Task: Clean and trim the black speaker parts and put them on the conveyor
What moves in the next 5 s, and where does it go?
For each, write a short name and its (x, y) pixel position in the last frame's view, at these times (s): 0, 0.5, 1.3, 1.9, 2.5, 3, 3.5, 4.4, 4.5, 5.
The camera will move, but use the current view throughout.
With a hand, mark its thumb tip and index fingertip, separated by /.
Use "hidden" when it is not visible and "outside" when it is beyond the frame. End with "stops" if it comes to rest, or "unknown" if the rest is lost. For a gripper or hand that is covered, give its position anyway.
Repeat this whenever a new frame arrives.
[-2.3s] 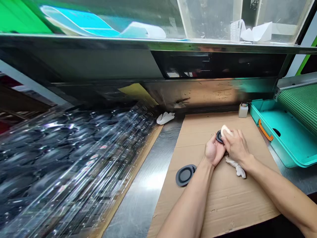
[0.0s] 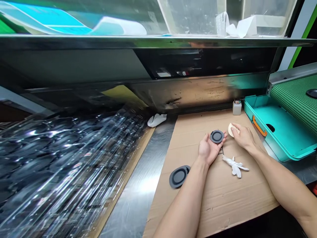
black oval speaker part: (216, 137) (210, 133) (215, 136) (218, 135) (219, 139) (224, 142) (226, 143) (216, 136) stops
white cloth rag: (235, 166) (235, 166) (228, 136) (218, 140) (232, 128) (227, 137) (229, 137) (244, 153) stops
left hand: (210, 132)/(219, 128) (201, 129)/(216, 127) (206, 128)/(219, 129) (208, 129)/(225, 135) (208, 129)/(224, 135) (218, 129)/(228, 142) (220, 130)/(230, 142) (226, 138)/(210, 122) (225, 138)/(210, 122) (229, 139)/(217, 127)
right hand: (234, 129)/(231, 124) (232, 133)/(230, 131) (227, 132)/(226, 133) (220, 141)/(217, 141) (232, 129)/(229, 128) (226, 136)/(224, 137) (228, 136)/(226, 138) (230, 132)/(228, 127) (228, 132)/(226, 127) (235, 131)/(235, 128)

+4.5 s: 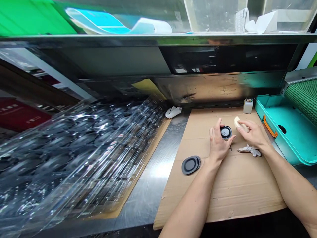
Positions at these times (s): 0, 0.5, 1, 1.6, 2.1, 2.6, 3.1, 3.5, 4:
black oval speaker part: (226, 133) (228, 133) (204, 128) stops
black oval speaker part: outside outside outside outside (295, 108) (227, 133) (229, 132) stops
cream half-round sponge: (238, 122) (245, 127) (246, 128) (246, 129) (246, 133) (242, 123) (227, 134) (236, 123) (235, 134)
left hand: (234, 136)/(221, 118) (238, 136)/(227, 124) (211, 127)/(205, 125) (286, 97)/(281, 88) (304, 105)/(293, 105) (221, 128)/(229, 127) (225, 128)/(232, 126) (224, 128)/(230, 125) (226, 126)/(233, 125)
right hand: (238, 130)/(236, 125) (244, 130)/(244, 127) (243, 131)/(243, 129) (243, 132)/(242, 130) (244, 131)/(243, 128) (239, 128)/(239, 124) (228, 135)/(228, 130) (234, 130)/(234, 124) (233, 132)/(232, 129)

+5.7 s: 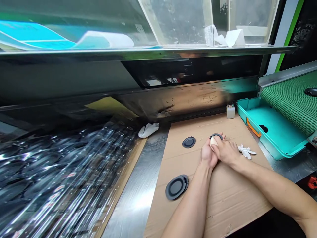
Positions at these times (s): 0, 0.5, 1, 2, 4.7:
cream half-round sponge: (213, 141) (232, 139) stops
white cloth rag: (246, 151) (246, 151) (235, 151) (232, 102) (226, 137)
left hand: (210, 136)/(219, 133) (204, 137)/(210, 131) (202, 134)/(215, 133) (204, 131)/(216, 131) unknown
right hand: (216, 140)/(219, 134) (231, 143)/(238, 137) (226, 145)/(230, 145) (234, 99)/(234, 101) (225, 137)/(224, 139)

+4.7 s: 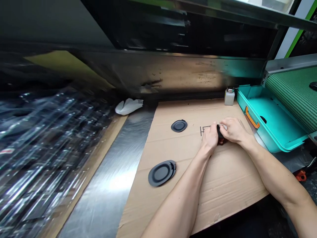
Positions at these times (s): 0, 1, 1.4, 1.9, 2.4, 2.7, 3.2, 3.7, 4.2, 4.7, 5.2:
black oval speaker part: hidden (205, 128) (208, 126) (210, 127) (214, 127) (216, 130) (208, 129) (208, 128) (209, 127) (210, 132) (226, 133)
cream half-round sponge: (228, 128) (228, 128) (228, 128) (228, 128) (228, 128) (228, 128) (227, 126) (226, 124) (206, 131) (226, 122) (225, 120)
white cloth rag: (222, 127) (231, 119) (220, 126) (217, 123) (218, 122) (226, 125) (240, 130) (253, 136) stops
right hand: (221, 127)/(220, 129) (228, 118)/(226, 118) (216, 125)/(217, 123) (216, 128)/(214, 129) (215, 127)/(215, 129) (216, 131)/(216, 132) (225, 127)/(227, 130) (225, 128)/(229, 123) (211, 133)/(209, 127) (225, 126)/(227, 123) (227, 125)/(227, 123)

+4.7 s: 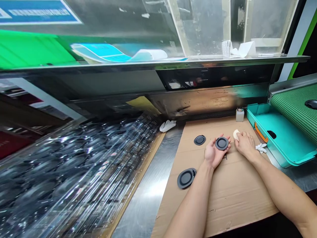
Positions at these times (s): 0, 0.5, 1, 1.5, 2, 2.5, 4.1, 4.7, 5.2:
black oval speaker part: (221, 143) (232, 143) (227, 147) (205, 167) (188, 177) (192, 177) (187, 177) stops
black oval speaker part: (312, 104) (312, 104) (312, 104) (312, 104) (312, 104) (312, 104) (238, 133) (217, 142) (221, 140)
cream half-round sponge: (236, 135) (235, 134) (235, 134) (235, 135) (236, 136) (239, 136) (235, 139) (220, 139) (220, 143)
left hand: (217, 137)/(222, 134) (240, 149)/(222, 131) (233, 146)/(230, 141) (212, 167)/(207, 160) (200, 178)/(194, 169) (195, 175)/(185, 166) (241, 129)/(239, 129) (216, 136)/(221, 134) (216, 135)/(222, 135)
right hand: (236, 139)/(237, 136) (237, 138)/(237, 136) (235, 139)/(238, 136) (235, 139)/(237, 136) (234, 140)/(235, 138) (235, 140)/(234, 138) (232, 144)/(230, 142) (221, 146)/(218, 139) (222, 145)/(220, 138)

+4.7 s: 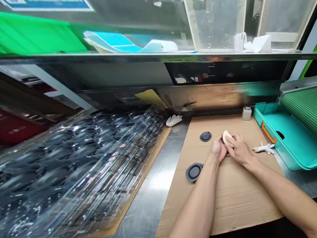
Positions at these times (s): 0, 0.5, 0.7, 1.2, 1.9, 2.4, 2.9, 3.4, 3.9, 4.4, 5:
black oval speaker part: (224, 139) (228, 137) (228, 139) (228, 138) (228, 140) (229, 140) (226, 138) (230, 138) (229, 138) (232, 143) (233, 144)
cream half-round sponge: (227, 137) (227, 141) (238, 132) (231, 142) (231, 136) (233, 133) (249, 132) stops
white cloth rag: (265, 148) (265, 148) (265, 148) (265, 148) (265, 148) (265, 148) (254, 143) (249, 106) (238, 117) (234, 138) (236, 136)
left hand: (223, 134)/(229, 132) (223, 133)/(229, 132) (222, 131)/(228, 130) (225, 132)/(232, 131) (225, 135)/(232, 134) (224, 135)/(230, 135) (219, 132)/(226, 131) (221, 131)/(230, 131) (221, 132)/(231, 131) (226, 131)/(235, 141) (228, 131)/(235, 143)
right hand: (228, 144)/(225, 137) (229, 143)/(226, 136) (235, 138)/(236, 128) (232, 140)/(230, 139) (233, 137)/(234, 135) (234, 135)/(236, 134) (256, 143)/(254, 143) (250, 106)/(248, 105) (239, 116)/(238, 117) (233, 137)/(232, 139) (233, 138)/(232, 140)

